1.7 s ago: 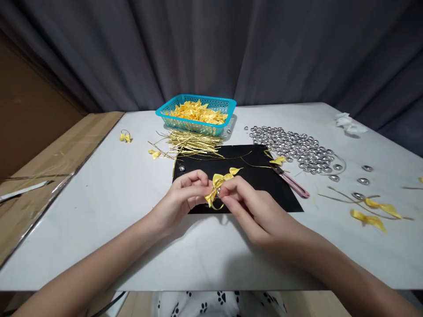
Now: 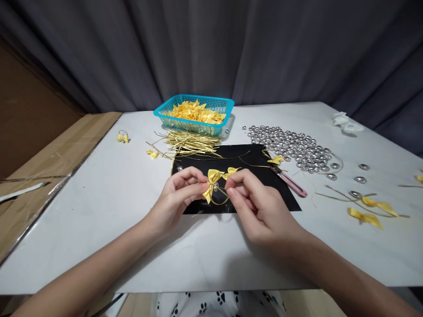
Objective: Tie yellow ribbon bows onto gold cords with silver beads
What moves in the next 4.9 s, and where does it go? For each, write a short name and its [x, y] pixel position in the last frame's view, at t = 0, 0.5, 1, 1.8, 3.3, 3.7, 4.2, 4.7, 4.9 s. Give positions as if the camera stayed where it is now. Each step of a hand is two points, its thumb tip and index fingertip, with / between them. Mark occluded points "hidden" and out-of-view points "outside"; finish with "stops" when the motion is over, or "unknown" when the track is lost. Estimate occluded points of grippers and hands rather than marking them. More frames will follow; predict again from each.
yellow ribbon bow with gold cord and silver bead: [212, 186] [214, 186] [216, 186] [218, 188] [213, 194] [213, 193] [212, 184] stops
left hand: [212, 184]/[204, 185] [212, 186]/[206, 187] [216, 191]/[209, 188] [222, 197]/[210, 190] [212, 188]/[200, 185] [215, 189]/[205, 182] [213, 187]/[199, 183] [214, 183]/[213, 183] [216, 182]/[217, 191]
right hand: [228, 194]/[227, 197] [226, 196]/[223, 199] [226, 196]/[222, 198] [226, 194]/[224, 198] [235, 195]/[212, 197] [238, 196]/[214, 189] [225, 195]/[216, 200] [221, 191]/[219, 200] [224, 193]/[221, 202]

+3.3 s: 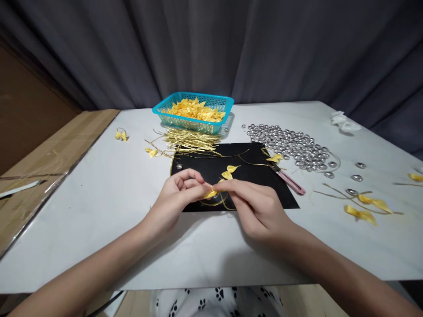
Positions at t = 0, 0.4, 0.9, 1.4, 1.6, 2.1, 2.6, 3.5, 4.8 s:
yellow ribbon bow with gold cord and silver bead: [213, 192] [213, 190] [212, 182] [217, 181] [215, 182] [214, 182] [215, 183] [211, 182] [212, 181]
left hand: [212, 186]/[200, 183] [215, 186]/[205, 179] [213, 185]/[199, 181] [214, 181]/[213, 180] [216, 180]/[216, 189] [216, 184]/[216, 188] [217, 187]/[216, 192] [216, 183]/[210, 193] [211, 181]/[208, 191]
right hand: [234, 193]/[212, 194] [237, 194]/[214, 187] [225, 193]/[216, 198] [221, 189]/[219, 197] [224, 190]/[220, 199] [221, 191]/[221, 204] [218, 192]/[221, 205] [291, 150]/[284, 152] [231, 190]/[228, 195]

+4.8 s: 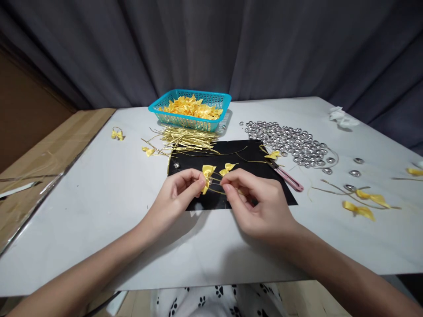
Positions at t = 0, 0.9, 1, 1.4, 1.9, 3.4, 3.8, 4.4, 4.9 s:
yellow ribbon bow with gold cord and silver bead: [208, 179] [210, 180] [210, 180] [211, 183] [211, 183] [214, 187] [211, 184] [210, 179] [211, 177]
left hand: [207, 179]/[205, 189] [209, 181]/[210, 189] [209, 181]/[210, 188] [210, 185]/[207, 191] [212, 190]/[207, 194] [218, 196]/[214, 200] [213, 192]/[208, 195] [211, 187]/[208, 190] [213, 185]/[212, 188]
right hand: [228, 188]/[225, 193] [225, 192]/[223, 196] [224, 192]/[223, 195] [218, 196]/[217, 199] [221, 196]/[220, 199] [223, 197]/[214, 198] [219, 196]/[216, 198] [218, 192]/[220, 198] [216, 189]/[219, 199]

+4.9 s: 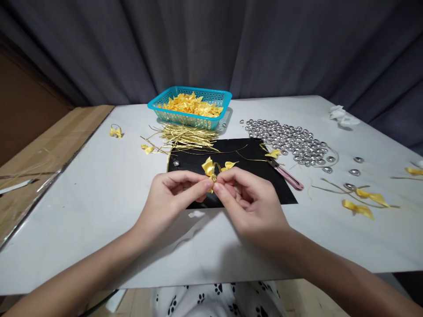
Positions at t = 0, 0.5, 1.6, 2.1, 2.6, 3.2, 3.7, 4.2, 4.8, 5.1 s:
right hand: [216, 187]/[219, 197] [216, 185]/[218, 195] [220, 179]/[214, 181] [219, 180]/[215, 183] [222, 180]/[221, 180] [217, 180]/[216, 184] [217, 179]/[218, 185] [217, 179]/[221, 187] [217, 177]/[219, 179] [214, 181]/[220, 188]

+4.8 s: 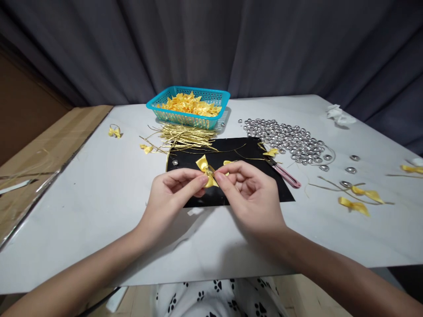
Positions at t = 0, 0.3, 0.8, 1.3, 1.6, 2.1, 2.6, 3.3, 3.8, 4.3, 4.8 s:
left hand: [209, 177]/[207, 180] [207, 176]/[206, 181] [208, 179]/[206, 184] [210, 177]/[209, 180] [209, 179]/[208, 182] [207, 173]/[206, 181] [203, 180]/[205, 183] [201, 182]/[203, 187] [207, 175]/[203, 186] stops
right hand: [215, 175]/[217, 178] [212, 179]/[218, 186] [205, 182]/[211, 189] [203, 180]/[211, 185] [205, 181]/[209, 186] [208, 181]/[211, 175] [211, 179]/[206, 179] [211, 180]/[206, 181] [211, 176]/[209, 177] [217, 180]/[212, 179] [206, 175]/[208, 179]

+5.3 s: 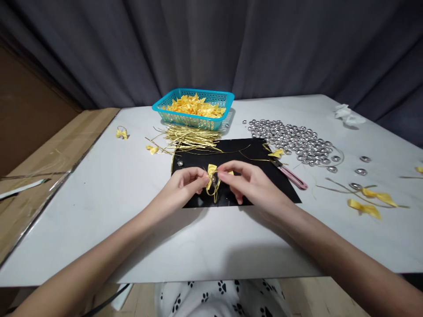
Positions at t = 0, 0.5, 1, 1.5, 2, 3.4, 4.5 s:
yellow ribbon bow with gold cord and silver bead: [211, 177] [208, 175] [211, 181] [213, 186] [213, 184] [213, 178] [215, 173]
left hand: [214, 177]/[208, 187] [208, 173]/[204, 183] [213, 180]/[209, 189] [215, 186]/[211, 195] [213, 184]/[210, 192] stops
right hand: [219, 172]/[220, 175] [227, 166]/[231, 182] [215, 176]/[213, 175] [218, 174]/[216, 181] [247, 148]/[244, 154] [243, 144]/[249, 156] [213, 171]/[217, 179]

